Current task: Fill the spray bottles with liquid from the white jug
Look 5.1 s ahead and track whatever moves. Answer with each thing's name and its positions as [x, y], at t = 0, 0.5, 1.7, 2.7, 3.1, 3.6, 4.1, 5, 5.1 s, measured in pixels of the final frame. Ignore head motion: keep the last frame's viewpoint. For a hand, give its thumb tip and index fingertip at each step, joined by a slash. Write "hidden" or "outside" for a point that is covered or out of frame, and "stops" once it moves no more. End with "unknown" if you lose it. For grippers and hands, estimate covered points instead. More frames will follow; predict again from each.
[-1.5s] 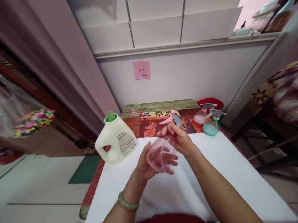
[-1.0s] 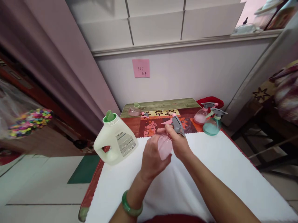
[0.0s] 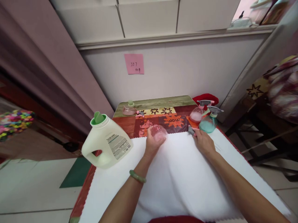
white detergent jug with green spout: [107, 143] [107, 143] [115, 143] [115, 154] [110, 148] [112, 140] [113, 139] [114, 136] [114, 136]
left hand: [165, 138]/[155, 128] [171, 138]/[159, 127] [96, 149]/[91, 153] [108, 169]/[98, 157] [101, 160]/[92, 149] [107, 152]/[95, 140] [108, 149]/[98, 137] [113, 144]/[100, 131] [114, 143]/[100, 130]
right hand: [195, 136]/[194, 130] [182, 144]/[185, 133] [134, 160]/[141, 131] [144, 142]/[136, 140] [144, 134]/[137, 133] [149, 132]/[146, 127] [152, 130]/[147, 128] stops

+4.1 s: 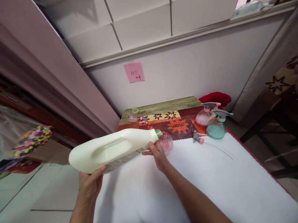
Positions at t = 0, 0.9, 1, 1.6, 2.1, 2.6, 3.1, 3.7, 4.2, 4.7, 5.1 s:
left hand: [107, 163]/[99, 150] [109, 159]/[100, 145] [109, 159]/[99, 144] [109, 160]/[98, 145] [109, 161]/[96, 143] [109, 163]/[97, 145] [106, 166]/[97, 148] [107, 167]/[93, 147] [107, 165]/[95, 147] stops

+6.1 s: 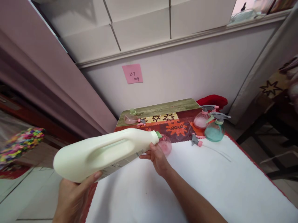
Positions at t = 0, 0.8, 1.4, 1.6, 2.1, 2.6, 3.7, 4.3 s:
left hand: [104, 172]/[91, 151] [105, 172]/[91, 151] [107, 170]/[93, 151] [107, 169]/[93, 151] [106, 174]/[94, 153] [106, 173]/[94, 154] [103, 175]/[92, 155] [102, 174]/[92, 157]

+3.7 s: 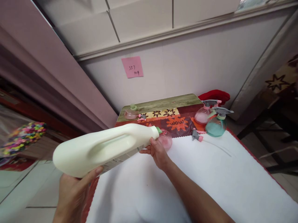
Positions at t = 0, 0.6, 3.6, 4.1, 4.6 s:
white detergent jug with green spout: [103, 150] [103, 150] [98, 153] stops
left hand: [104, 168]/[92, 149] [103, 167]/[93, 150] [100, 167]/[88, 159] [98, 168]/[88, 160] unknown

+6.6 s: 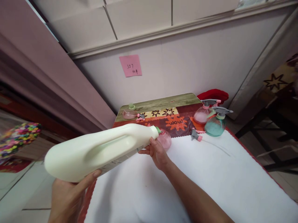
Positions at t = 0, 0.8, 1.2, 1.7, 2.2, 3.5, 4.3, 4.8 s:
white detergent jug with green spout: [99, 152] [99, 152] [99, 152] [98, 152] [96, 155] [93, 157] [99, 150] [99, 150]
grey and pink spray head with tube: [196, 135] [196, 135] [196, 135] [196, 135] [196, 135] [196, 135] [196, 134] [196, 127]
left hand: [101, 167]/[89, 156] [100, 168]/[88, 158] [100, 168]/[88, 157] [100, 166]/[89, 157] [100, 168]/[87, 156] [80, 168]/[81, 166] [106, 162]/[71, 166] [171, 147]/[157, 133]
right hand: [150, 137]/[143, 134] [151, 137]/[143, 135] [151, 137]/[143, 135] [151, 137]/[142, 135] [149, 139]/[144, 133] [143, 191]/[144, 170] [198, 139]/[199, 135] [195, 134]/[198, 135]

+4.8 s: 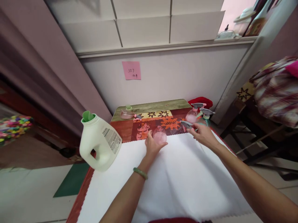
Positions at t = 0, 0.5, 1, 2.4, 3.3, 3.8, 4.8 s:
clear pink spray bottle body: [160, 136] [158, 142] [154, 154] [151, 158] [151, 149] [146, 148] [143, 147]
grey and pink spray head with tube: [188, 125] [215, 78] [164, 110] [160, 113] [165, 113] [172, 118] [160, 112]
left hand: [167, 143]/[153, 131] [164, 150]/[152, 132] [155, 162]/[149, 140] [141, 143]/[162, 151] [135, 142]/[161, 143] [160, 157]/[134, 148] [152, 158]/[138, 141]
right hand: [187, 130]/[189, 131] [212, 90]/[205, 91] [164, 123]/[161, 119] [160, 121]/[154, 129] [157, 120]/[153, 129] [157, 116]/[150, 124] [145, 123]/[143, 124]

